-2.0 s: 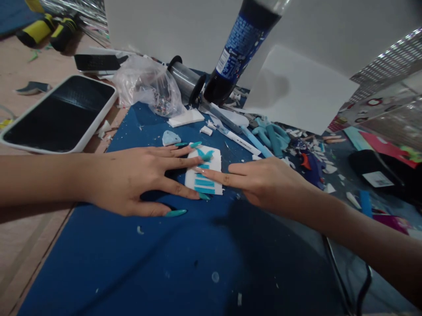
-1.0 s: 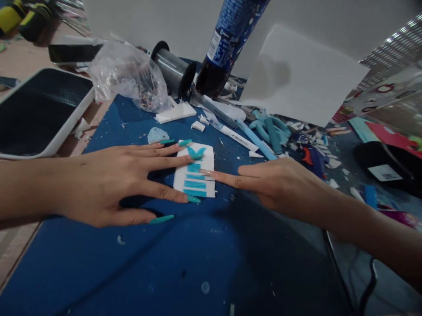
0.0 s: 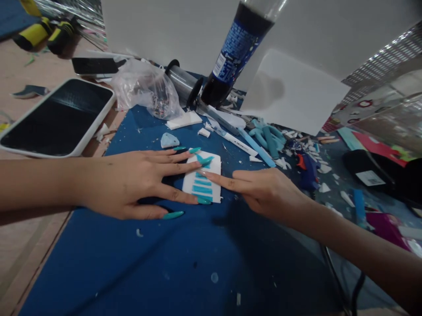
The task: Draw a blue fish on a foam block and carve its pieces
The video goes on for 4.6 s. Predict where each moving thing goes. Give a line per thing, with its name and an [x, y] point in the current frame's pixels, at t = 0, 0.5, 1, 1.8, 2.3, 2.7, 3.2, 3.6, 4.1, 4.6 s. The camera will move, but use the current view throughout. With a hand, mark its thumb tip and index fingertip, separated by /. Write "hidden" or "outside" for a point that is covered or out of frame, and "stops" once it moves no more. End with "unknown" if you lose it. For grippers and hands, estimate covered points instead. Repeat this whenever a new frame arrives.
right hand: [246, 180]/[203, 175] [243, 182]/[203, 176] [242, 181]/[204, 175] [241, 184]/[196, 172] [249, 182]/[202, 174] [263, 187]/[222, 181] [250, 173]/[209, 165] [244, 171]/[206, 167] [241, 169]/[199, 163] [240, 172]/[196, 165]

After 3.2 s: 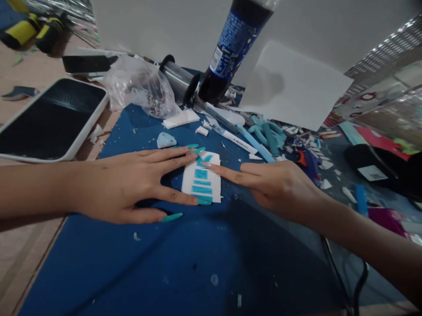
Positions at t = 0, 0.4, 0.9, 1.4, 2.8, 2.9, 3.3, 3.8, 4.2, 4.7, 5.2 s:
white foam block with blue fish drawing: [202, 177] [201, 177] [201, 178] [202, 177] [203, 181] [202, 185] [194, 207] [196, 198] [189, 191] stops
left hand: [161, 212]/[200, 203] [163, 213]/[200, 204] [165, 214]/[200, 204] [164, 213]/[199, 203] [178, 210]/[208, 152] [180, 207]/[203, 140] [184, 233]/[183, 149] [177, 211]/[207, 189] [170, 232]/[207, 215] [168, 227]/[205, 213] [167, 227]/[206, 212]
right hand: [250, 171]/[207, 164] [243, 170]/[204, 166] [240, 168]/[197, 162] [240, 170]/[195, 164] [256, 182]/[233, 155] unknown

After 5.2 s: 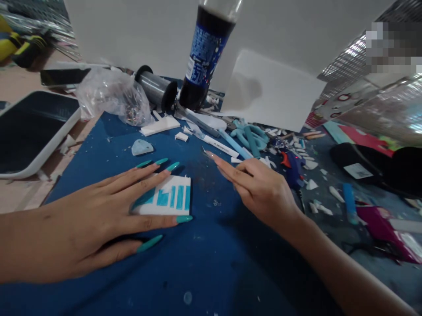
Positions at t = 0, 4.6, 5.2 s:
white foam block with blue fish drawing: [165, 196] [170, 204] [169, 203]
white marker with blue tip: [221, 147] [229, 206] [230, 207]
translucent blue marker cap: [200, 135] [126, 273] [127, 272]
left hand: [139, 238]/[180, 219] [118, 297]/[144, 262] unknown
right hand: [236, 172]/[206, 161] [210, 189]/[211, 212] [207, 188]/[212, 218]

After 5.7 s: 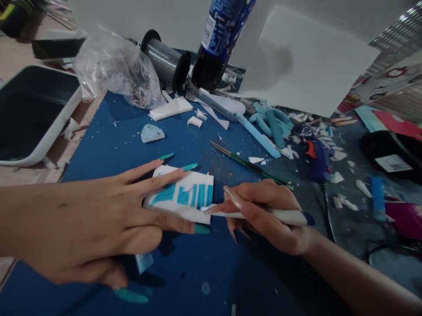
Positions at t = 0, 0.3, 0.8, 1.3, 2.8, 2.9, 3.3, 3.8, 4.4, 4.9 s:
white marker with blue tip: [258, 215] [250, 200] [248, 205] [253, 207] [266, 188] [271, 195] [267, 221] [245, 213] [274, 227] [239, 265]
translucent blue marker cap: [144, 262] [145, 261] [146, 261] [147, 260] [123, 276] [125, 243] [150, 221] [155, 234] [154, 230] [156, 222]
right hand: [232, 197]/[240, 231] [227, 179]/[234, 208] [221, 187]/[236, 218] [227, 190]/[238, 218] [252, 166]/[247, 183] [258, 179]/[259, 189] [251, 204]/[254, 233] [226, 194]/[248, 233] [263, 218]/[255, 241] [251, 283]/[235, 301]

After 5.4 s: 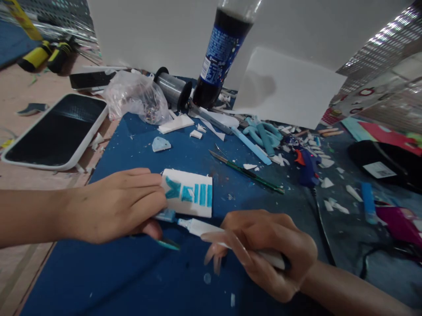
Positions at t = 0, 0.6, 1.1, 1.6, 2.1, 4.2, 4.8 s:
white marker with blue tip: [232, 242] [205, 227] [202, 259] [256, 153] [258, 157] stops
translucent blue marker cap: [166, 216] [160, 223] [167, 256] [235, 138] [239, 142] stops
left hand: [166, 224]/[148, 217] [158, 238]/[156, 224] [165, 254]/[154, 268] [181, 219]/[180, 161] [175, 209]/[176, 170] unknown
right hand: [243, 255]/[238, 272] [208, 243]/[203, 230] [209, 284]/[203, 261] [251, 153]/[257, 154] [240, 172]/[237, 165] [246, 187]/[211, 180] [244, 187]/[210, 182]

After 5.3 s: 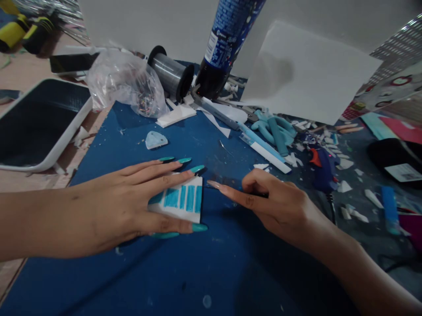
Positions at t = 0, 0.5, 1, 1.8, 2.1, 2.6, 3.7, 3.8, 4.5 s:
white foam block with blue fish drawing: [176, 197] [176, 197] [176, 198] [179, 196] [178, 196] [178, 196] [177, 195] [177, 189] [177, 191]
thin green craft knife: [258, 193] [257, 195] [254, 195] [250, 192] [250, 192] [266, 189] [271, 201] [272, 203] [258, 208]
left hand: [139, 209]/[196, 227] [142, 204]/[196, 225] [141, 204]/[199, 225] [162, 221]/[200, 224] [162, 221]/[201, 223] [161, 221]/[202, 222] [161, 221]/[201, 219] [161, 217]/[200, 213] [159, 215]/[200, 216]
right hand: [251, 190]/[213, 184] [253, 192]/[216, 184] [252, 190]/[215, 183] [253, 189]/[211, 182] [253, 188]/[212, 182] [261, 187]/[219, 179] unknown

